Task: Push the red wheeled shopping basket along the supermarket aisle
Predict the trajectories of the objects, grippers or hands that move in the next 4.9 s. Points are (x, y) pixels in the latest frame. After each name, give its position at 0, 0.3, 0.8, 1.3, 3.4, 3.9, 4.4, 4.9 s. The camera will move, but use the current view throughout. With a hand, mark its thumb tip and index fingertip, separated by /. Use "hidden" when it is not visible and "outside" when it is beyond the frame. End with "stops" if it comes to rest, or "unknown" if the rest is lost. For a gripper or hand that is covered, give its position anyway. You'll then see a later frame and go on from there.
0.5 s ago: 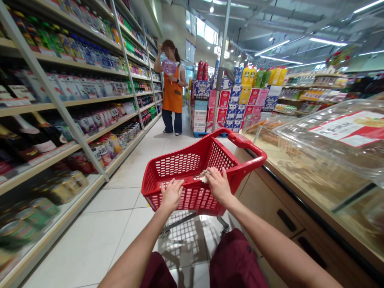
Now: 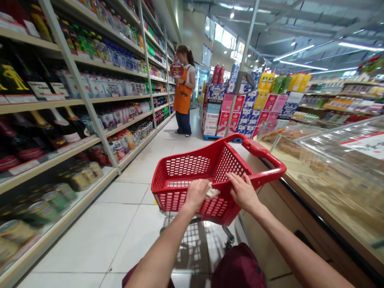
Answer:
crumpled whitish cloth: (211, 192) (185, 182) (176, 183) (201, 185) (183, 182) (191, 184) (201, 184) (199, 184)
left hand: (205, 188)/(207, 185) (184, 181)/(186, 176) (177, 184)/(181, 176) (191, 183)/(194, 178) (186, 181)/(189, 177) (183, 186)/(187, 179) (188, 186)/(193, 180) (187, 186)/(191, 181)
right hand: (233, 189)/(225, 174) (226, 190)/(217, 176) (226, 192)/(217, 180) (226, 192)/(219, 183) (224, 191)/(218, 181) (224, 191)/(218, 181) (228, 189)/(221, 180) (229, 187)/(222, 178)

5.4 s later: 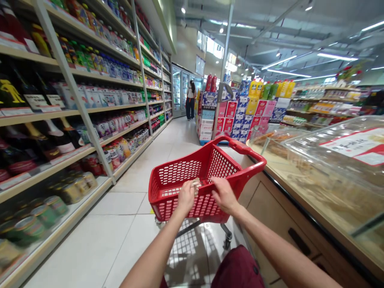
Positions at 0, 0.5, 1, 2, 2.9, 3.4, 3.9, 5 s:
red wheeled shopping basket: (200, 181) (199, 180) (202, 181) (205, 177) (213, 175) (208, 174) (207, 175) (211, 174)
crumpled whitish cloth: (196, 187) (247, 159) (229, 168) (203, 194) (218, 203) (231, 198) (219, 202) (212, 210)
left hand: (193, 187)/(198, 182) (181, 192)/(179, 198) (188, 197)/(185, 202) (196, 204)/(194, 209) (200, 205)/(205, 200) (198, 209)/(204, 201) (197, 209)/(203, 202) (200, 208)/(204, 202)
right hand: (213, 193)/(208, 180) (239, 163)/(235, 159) (228, 172)/(225, 168) (209, 197)/(202, 190) (214, 207)/(209, 198) (215, 205)/(209, 202) (227, 209)/(224, 198) (219, 206)/(213, 201)

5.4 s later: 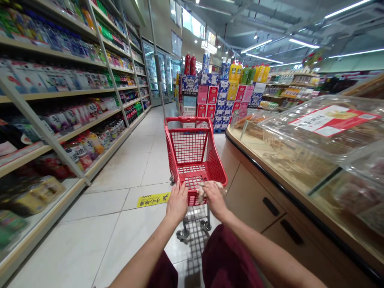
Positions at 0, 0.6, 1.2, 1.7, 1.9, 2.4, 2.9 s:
crumpled whitish cloth: (205, 191) (198, 186) (190, 186) (195, 187) (213, 181) (208, 176) (207, 186)
left hand: (184, 196)/(187, 187) (185, 197)/(188, 188) (183, 199)/(187, 186) (184, 201)/(189, 187) (186, 200)/(190, 187) (204, 184)/(207, 180) (192, 190)/(194, 188)
right hand: (211, 191)/(205, 186) (204, 194)/(200, 184) (201, 189)/(197, 190) (204, 191)/(197, 189) (220, 190)/(212, 186) (217, 176)/(213, 170) (209, 185)/(204, 179)

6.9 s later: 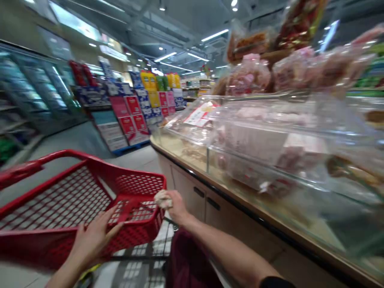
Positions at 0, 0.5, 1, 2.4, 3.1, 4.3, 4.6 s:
red wheeled shopping basket: (90, 206) (75, 224) (74, 233) (68, 234) (69, 232) (70, 228) (71, 226)
crumpled whitish cloth: (163, 200) (124, 228) (111, 218) (43, 249) (139, 195) (129, 205) (92, 227)
left hand: (123, 224)/(122, 209) (95, 232)/(93, 231) (44, 252)/(48, 248) outside (20, 256)/(25, 260) (26, 253)/(18, 257) (30, 250)/(26, 252)
right hand: (160, 209)/(156, 202) (133, 227)/(123, 224) (124, 215)/(113, 210) (61, 244)/(51, 237) (137, 199)/(128, 196) (134, 202)/(123, 202) (113, 214)/(97, 213)

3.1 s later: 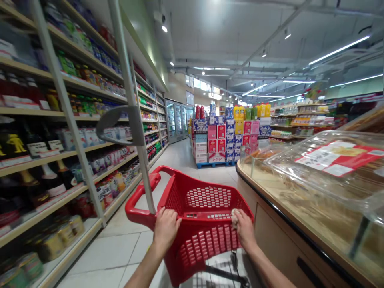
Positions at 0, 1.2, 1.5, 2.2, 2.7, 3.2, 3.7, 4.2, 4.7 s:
red wheeled shopping basket: (197, 218) (196, 214) (197, 213) (195, 212) (200, 214) (197, 216) (205, 213) (204, 217) (207, 214)
crumpled whitish cloth: (235, 218) (226, 222) (203, 222) (244, 217) (231, 216) (199, 217) (174, 212) (164, 151) (169, 189)
left hand: (181, 217)/(180, 220) (182, 217)/(178, 216) (183, 216)/(180, 215) (182, 215)/(179, 216) (182, 215)/(183, 215) (185, 219)/(188, 216) (167, 213)/(166, 211) (168, 216)/(169, 211) (171, 217)/(171, 209)
right hand: (232, 220)/(225, 212) (230, 222)/(221, 215) (215, 221)/(206, 213) (242, 221)/(234, 211) (229, 217)/(222, 210) (209, 219)/(201, 209) (185, 215)/(178, 205) (168, 174)/(157, 169) (172, 201)/(162, 198)

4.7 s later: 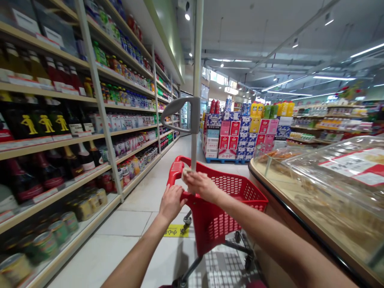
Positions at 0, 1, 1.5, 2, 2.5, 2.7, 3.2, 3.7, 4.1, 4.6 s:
red wheeled shopping basket: (218, 202) (211, 199) (213, 195) (212, 196) (213, 196) (215, 196) (217, 194) (212, 193) stops
crumpled whitish cloth: (187, 174) (222, 207) (225, 192) (229, 188) (231, 183) (215, 186) (206, 186) (227, 181) (219, 183) (231, 185)
left hand: (185, 199)/(186, 192) (198, 185)/(200, 182) (199, 183)/(197, 179) (198, 189)/(200, 188) (197, 189)/(199, 189) (198, 188)/(200, 189) (199, 188)/(201, 188) (194, 186)/(196, 187) (195, 187)/(195, 188) (197, 185)/(197, 181)
right hand: (189, 185)/(181, 181) (225, 206)/(217, 198) (230, 195)/(221, 184) (226, 187)/(218, 183) (229, 189)/(222, 183) (218, 188)/(211, 182) (217, 189)/(213, 181) (232, 190)/(226, 183) (224, 189)/(219, 183) (227, 193)/(222, 181)

